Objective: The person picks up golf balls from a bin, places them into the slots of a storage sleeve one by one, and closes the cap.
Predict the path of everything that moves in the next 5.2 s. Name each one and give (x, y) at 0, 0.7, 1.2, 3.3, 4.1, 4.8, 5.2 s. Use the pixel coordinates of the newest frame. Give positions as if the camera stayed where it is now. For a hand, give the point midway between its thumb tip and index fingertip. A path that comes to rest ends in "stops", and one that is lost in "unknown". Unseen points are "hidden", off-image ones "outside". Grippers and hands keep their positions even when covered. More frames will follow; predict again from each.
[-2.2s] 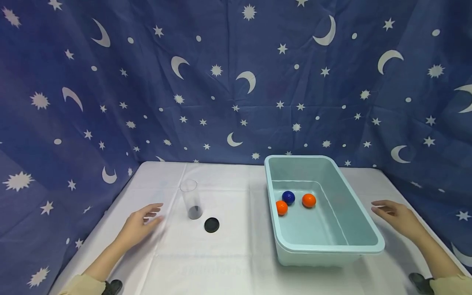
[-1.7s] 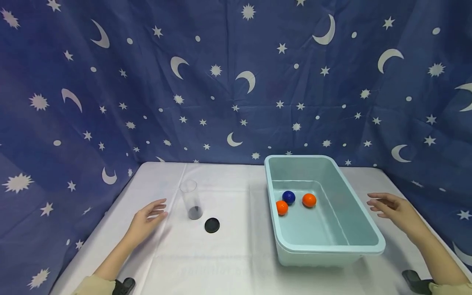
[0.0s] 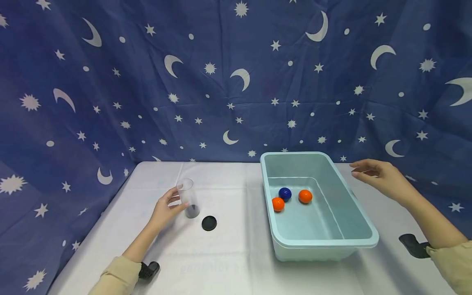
clear plastic storage sleeve: (189, 198) (189, 198) (189, 198) (194, 196) (201, 195) (213, 194) (218, 190)
orange golf ball: (305, 197) (305, 197) (305, 197) (305, 197) (305, 196) (303, 192) (302, 187)
left hand: (184, 194) (187, 196) (188, 196) (193, 193) (200, 192) (212, 190) (217, 187)
right hand: (350, 171) (321, 165) (304, 170) (300, 188) (301, 195) (300, 192) (299, 186)

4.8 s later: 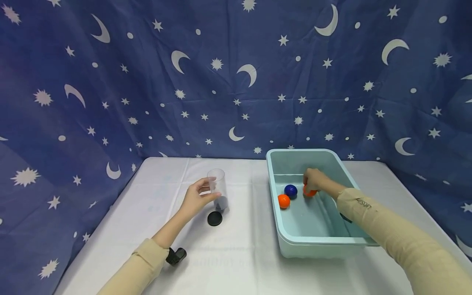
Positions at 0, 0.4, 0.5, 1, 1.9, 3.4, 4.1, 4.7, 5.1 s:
clear plastic storage sleeve: (219, 190) (224, 186) (226, 186) (233, 182) (242, 178) (248, 177) stops
orange golf ball: (310, 190) (308, 184) (308, 183) (307, 176) (299, 169) (268, 160) (250, 185) (246, 191) (246, 192)
left hand: (218, 187) (222, 184) (224, 183) (233, 180) (242, 175) (249, 173) (253, 177) (249, 175) (250, 175)
right hand: (306, 189) (305, 183) (306, 182) (303, 175) (297, 167) (267, 157) (267, 157) (278, 161) (281, 166)

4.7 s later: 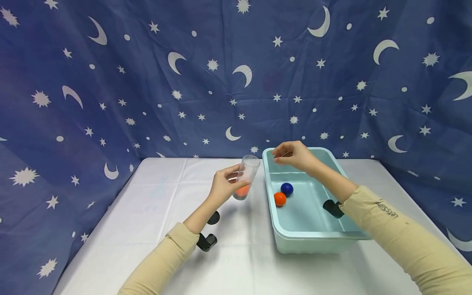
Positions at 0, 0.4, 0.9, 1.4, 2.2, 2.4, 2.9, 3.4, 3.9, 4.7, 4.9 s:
right hand: (273, 159) (277, 164) (279, 168) (280, 172) (282, 181) (282, 182) (283, 185) (282, 189) (283, 188) (282, 185) (281, 184)

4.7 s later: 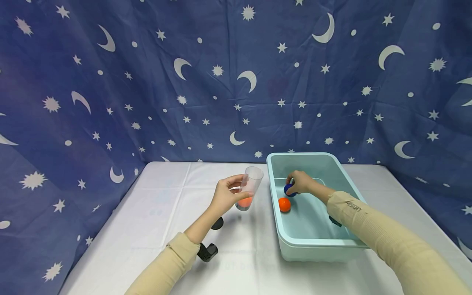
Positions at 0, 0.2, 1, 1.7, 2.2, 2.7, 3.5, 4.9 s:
blue golf ball: (290, 190) (289, 189) (286, 178) (283, 160) (280, 157) (274, 162) (265, 168) (249, 194)
right hand: (286, 190) (286, 189) (284, 176) (283, 158) (280, 155) (274, 160) (265, 166) (273, 167)

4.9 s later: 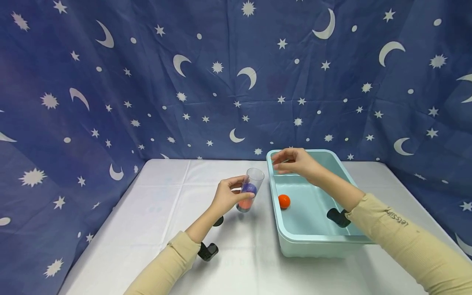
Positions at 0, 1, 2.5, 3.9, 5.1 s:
orange golf ball: (284, 201) (284, 201) (284, 201) (286, 196) (283, 179)
right hand: (273, 165) (279, 178) (280, 195) (282, 196) (280, 176)

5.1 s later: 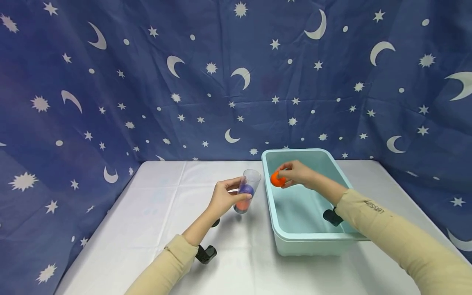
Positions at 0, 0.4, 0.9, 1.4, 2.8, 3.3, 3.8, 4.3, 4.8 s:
clear plastic storage sleeve: (246, 191) (248, 191) (249, 189) (249, 190) (247, 191) (241, 190) (228, 188) (209, 188) (194, 187)
orange golf ball: (243, 203) (244, 203) (245, 202) (245, 201) (243, 202) (238, 201) (227, 200) (207, 200) (194, 200)
blue golf ball: (246, 192) (248, 192) (249, 191) (249, 190) (247, 191) (241, 190) (228, 188) (209, 188) (194, 188)
orange golf ball: (278, 179) (277, 173) (278, 166) (272, 164) (251, 181) (245, 180) (230, 177) (210, 177) (193, 176)
left hand: (247, 186) (248, 186) (249, 185) (249, 185) (248, 186) (242, 184) (228, 182) (209, 181) (193, 182)
right hand: (275, 176) (276, 170) (276, 163) (272, 160) (264, 164) (259, 167) (251, 170) (241, 176) (227, 186)

